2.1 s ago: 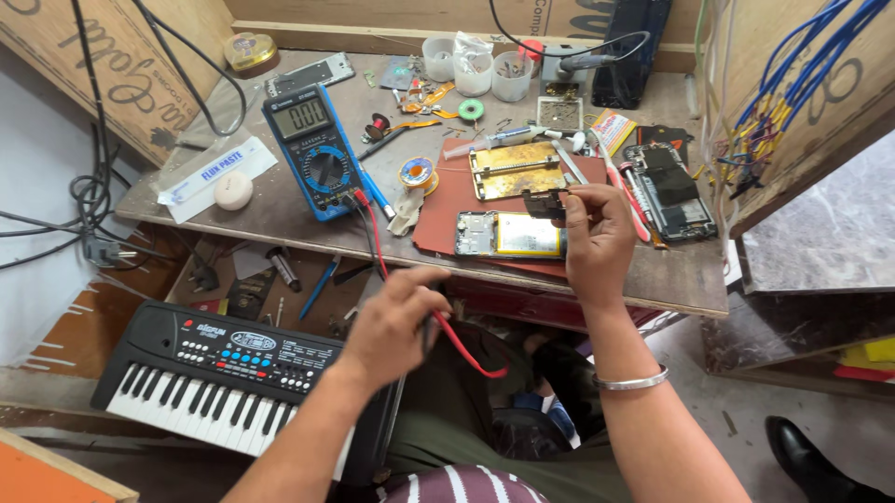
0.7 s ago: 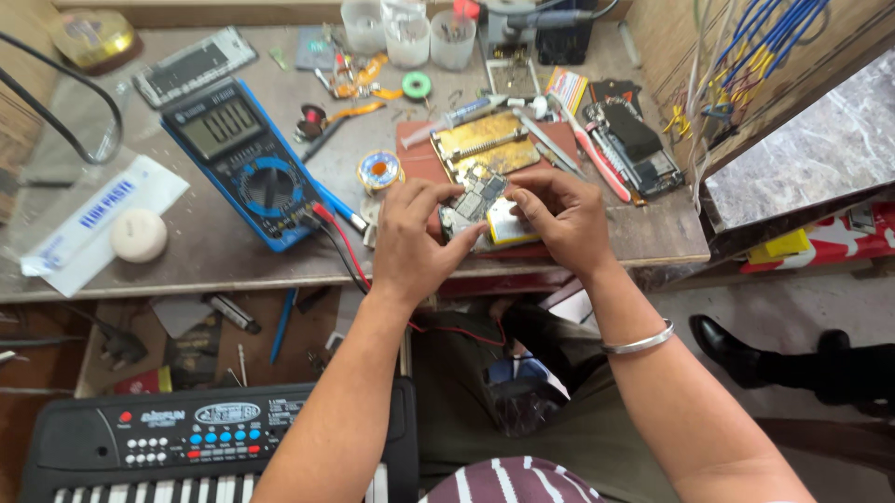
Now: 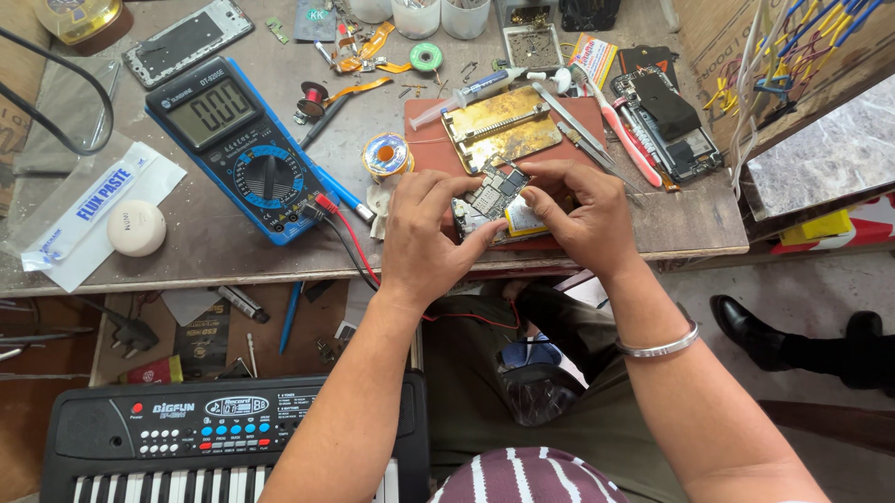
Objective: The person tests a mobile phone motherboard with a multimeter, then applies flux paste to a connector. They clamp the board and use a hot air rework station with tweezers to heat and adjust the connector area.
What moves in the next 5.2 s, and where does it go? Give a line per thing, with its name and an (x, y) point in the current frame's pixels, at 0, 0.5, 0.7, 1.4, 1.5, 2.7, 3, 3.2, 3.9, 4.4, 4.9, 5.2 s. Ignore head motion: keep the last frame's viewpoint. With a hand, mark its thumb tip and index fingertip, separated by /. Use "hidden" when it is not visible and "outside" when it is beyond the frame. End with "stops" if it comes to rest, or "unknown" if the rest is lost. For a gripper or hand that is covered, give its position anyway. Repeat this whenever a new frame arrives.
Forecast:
phone motherboard: (496, 191) (494, 190) (493, 191) (455, 145) (450, 141) (455, 153) (459, 162) (458, 164) (453, 166) (440, 149) (449, 142) (482, 153)
open phone body with yellow-edged battery: (515, 218) (515, 218) (515, 218) (525, 200) (526, 199) (390, 48) (347, 59) (331, 69) (341, 91) (363, 86) stops
brass PCB clamp holder: (502, 129) (502, 129) (502, 129) (502, 129) (502, 129) (502, 129) (502, 129) (502, 129) (502, 129) (521, 116) (536, 158) (548, 185)
left hand: (501, 227)/(476, 186) (500, 229)/(472, 189) (501, 229)/(471, 189) (477, 181)/(434, 153) (473, 179)/(431, 151) (483, 183)/(432, 158) (483, 192)/(432, 165) (484, 197)/(433, 170) (481, 201)/(429, 172) (471, 183)/(422, 158) (477, 177)/(433, 152) (503, 192)/(461, 160)
right hand: (526, 192)/(524, 169) (520, 199)/(519, 164) (520, 199)/(520, 163) (537, 229)/(531, 159) (538, 230)/(530, 158) (396, 99)/(406, 14) (353, 107)/(358, 21) (333, 116)/(345, 29) (360, 121)/(364, 39) (507, 126)/(502, 114) (520, 158)/(521, 154) (529, 184)/(530, 180)

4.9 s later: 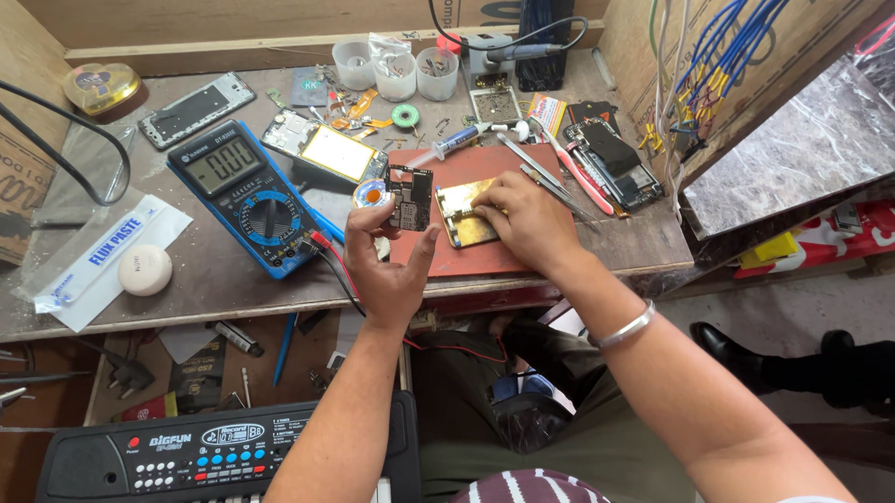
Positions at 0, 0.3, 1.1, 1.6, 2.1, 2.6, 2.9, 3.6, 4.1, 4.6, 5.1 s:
phone motherboard: (408, 198) (439, 207) (441, 205) (447, 210) (453, 216) (504, 205) (483, 233) stops
brass PCB clamp holder: (480, 211) (494, 234) (487, 239) (494, 238) (495, 241) (495, 241) (500, 238) (499, 237) (501, 236) stops
left hand: (436, 229)/(394, 208) (461, 241)/(420, 214) (461, 240)/(422, 215) (468, 242)/(428, 217) (472, 247)/(434, 224) (478, 259)/(439, 206) (454, 250)/(441, 205) (460, 257)/(447, 206) (465, 267)/(462, 221) (484, 270)/(460, 206) (484, 261)/(466, 200)
right hand: (478, 210)/(479, 206) (488, 233)/(489, 230) (479, 241)/(475, 223) (502, 235)/(495, 214) (488, 232)/(486, 207) (522, 211)/(521, 189) (503, 238)/(498, 217) (497, 238)/(492, 216) (494, 237)/(492, 219) (504, 250)/(494, 221) (511, 250)/(500, 217)

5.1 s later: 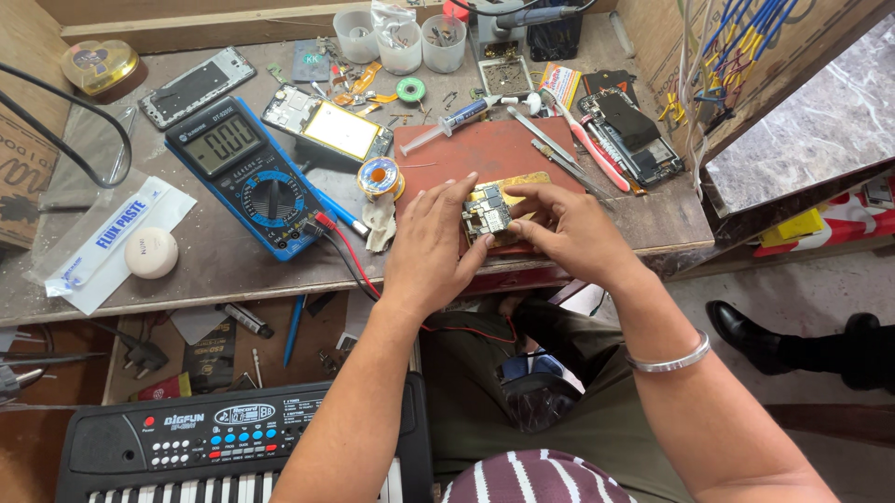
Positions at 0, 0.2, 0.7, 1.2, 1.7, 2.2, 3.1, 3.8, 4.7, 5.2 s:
left hand: (489, 239)/(470, 173) (489, 238)/(470, 175) (489, 241)/(471, 179) (487, 240)/(471, 187) (488, 242)/(473, 189) (487, 242)/(470, 191) (488, 242)/(473, 194) (489, 244)/(472, 190) (488, 260)/(463, 171) (489, 261)/(463, 175)
right hand: (517, 227)/(507, 192) (526, 215)/(522, 184) (516, 219)/(513, 204) (515, 215)/(517, 204) (515, 216)/(518, 204) (516, 215)/(518, 204) (516, 214)/(517, 202) (515, 218)/(516, 202) (558, 197)/(556, 188) (556, 201)/(553, 193)

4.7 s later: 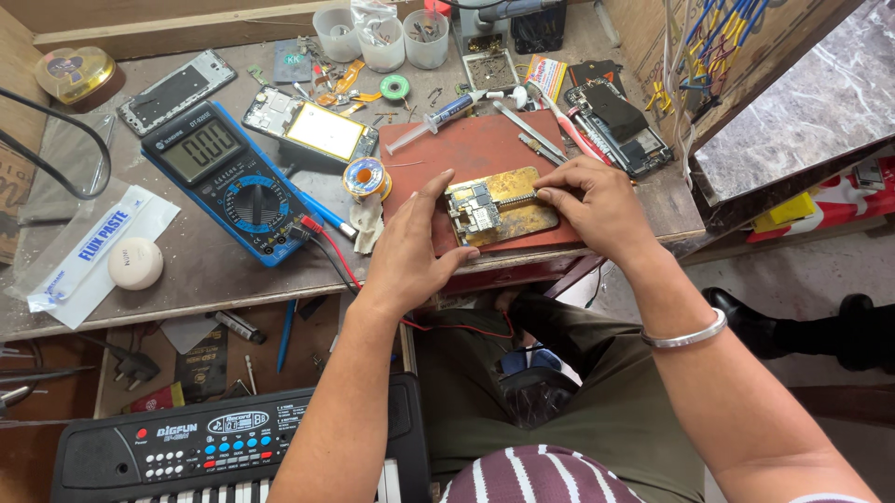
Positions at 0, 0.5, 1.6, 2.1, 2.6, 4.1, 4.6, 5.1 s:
right hand: (543, 193)/(541, 183) (541, 196)/(538, 188) (521, 199)/(530, 185) (546, 209)/(545, 192) (535, 211)/(535, 193) (534, 203)/(548, 180) stops

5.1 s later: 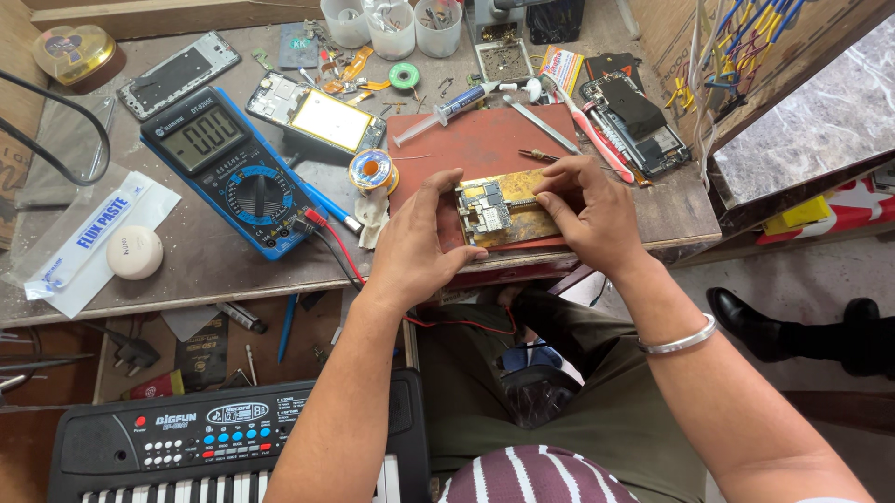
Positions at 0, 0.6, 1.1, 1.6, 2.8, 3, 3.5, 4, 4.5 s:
right hand: (543, 197)/(556, 175) (538, 192)/(562, 180) (537, 195)/(568, 181) (543, 193)/(570, 187) (552, 195)/(552, 180) (550, 207)/(550, 182) (545, 202)/(549, 184) (551, 196)/(552, 188) (546, 195)/(555, 194)

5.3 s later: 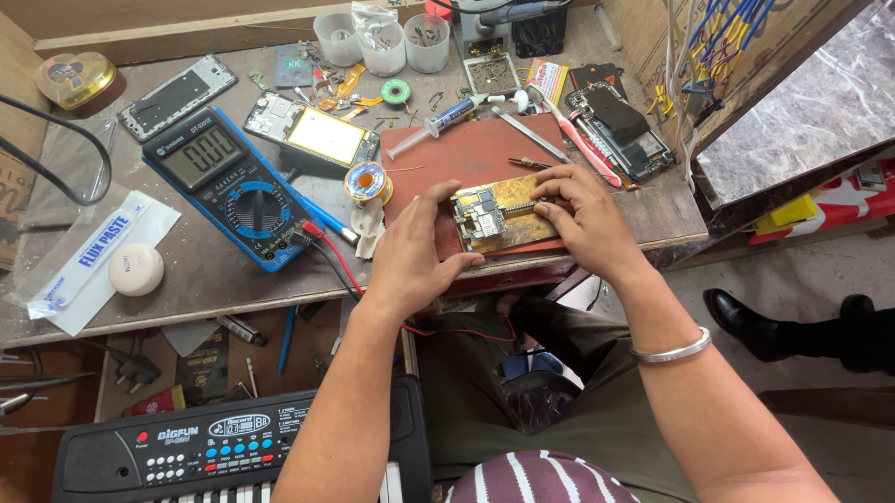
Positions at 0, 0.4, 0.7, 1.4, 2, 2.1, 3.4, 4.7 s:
flux syringe with blue label: (441, 123) (441, 123) (441, 123) (441, 123) (441, 123) (441, 123) (441, 123) (570, 184)
right hand: (541, 208)/(538, 199) (539, 208)/(538, 198) (514, 223)/(514, 192) (510, 219)/(500, 194) (514, 223)/(496, 196) (514, 224)/(496, 198) (510, 144)/(503, 136) (548, 207)/(667, 150)

